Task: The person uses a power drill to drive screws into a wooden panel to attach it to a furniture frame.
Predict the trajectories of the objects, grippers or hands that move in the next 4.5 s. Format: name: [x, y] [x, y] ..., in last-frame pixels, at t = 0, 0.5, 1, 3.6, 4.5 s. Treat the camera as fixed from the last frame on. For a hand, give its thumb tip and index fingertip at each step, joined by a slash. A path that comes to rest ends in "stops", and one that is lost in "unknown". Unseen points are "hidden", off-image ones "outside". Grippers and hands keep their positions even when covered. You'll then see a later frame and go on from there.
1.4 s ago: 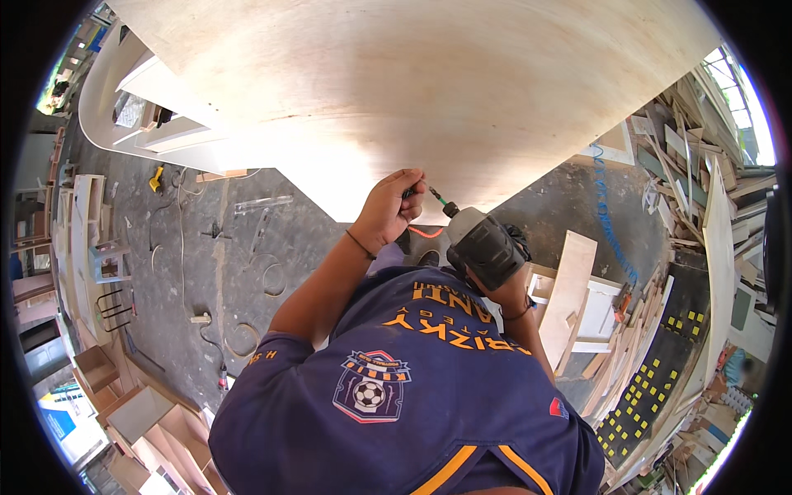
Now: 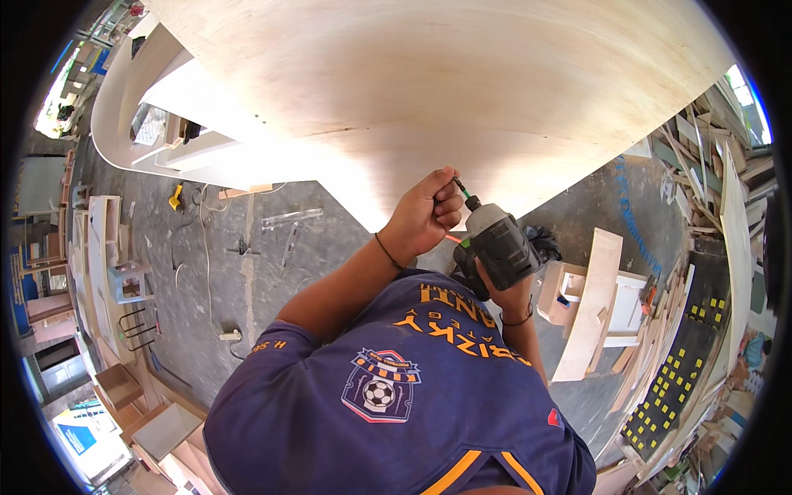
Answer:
grey and black cordless drill: [500, 245] [449, 205] [443, 202] [430, 221] [445, 241]
small dark screw: [454, 178] [428, 136] [424, 132] [420, 145] [421, 159]
left hand: [447, 168]/[451, 177] [422, 140]/[430, 146] [410, 142]/[418, 146] [248, 79]/[220, 73] [414, 168]/[432, 189]
right hand: [478, 261]/[483, 240] [427, 215]/[437, 195] [422, 211]/[434, 189] [412, 218]/[433, 196] [417, 247]/[429, 225]

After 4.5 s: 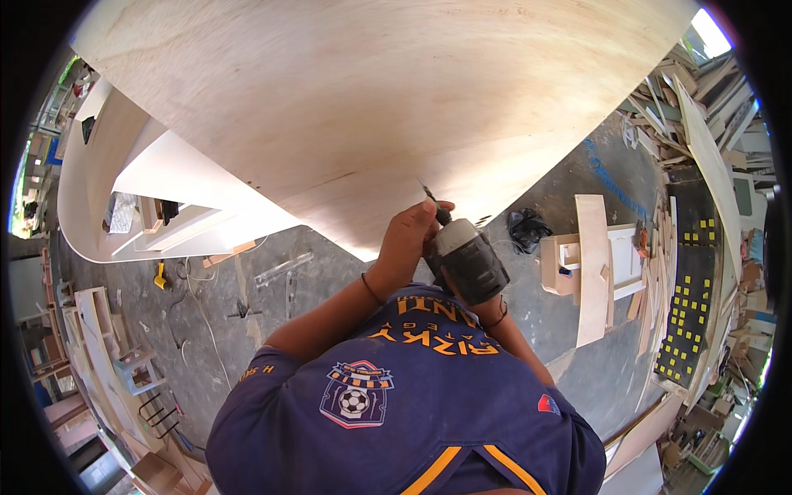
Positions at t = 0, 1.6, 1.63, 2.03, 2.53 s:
grey and black cordless drill: [468, 260] [492, 432] [493, 432] [503, 444] [505, 428]
small dark screw: [424, 187] [463, 334] [462, 335] [521, 402] hidden
left hand: [429, 201]/[447, 215] [477, 330]/[482, 337] [478, 330]/[483, 337] [507, 357]/[493, 369] [502, 390]/[504, 381]
right hand: [442, 272]/[449, 249] [473, 442]/[500, 410] [474, 444]/[501, 411] [483, 458]/[518, 426] [480, 431]/[497, 413]

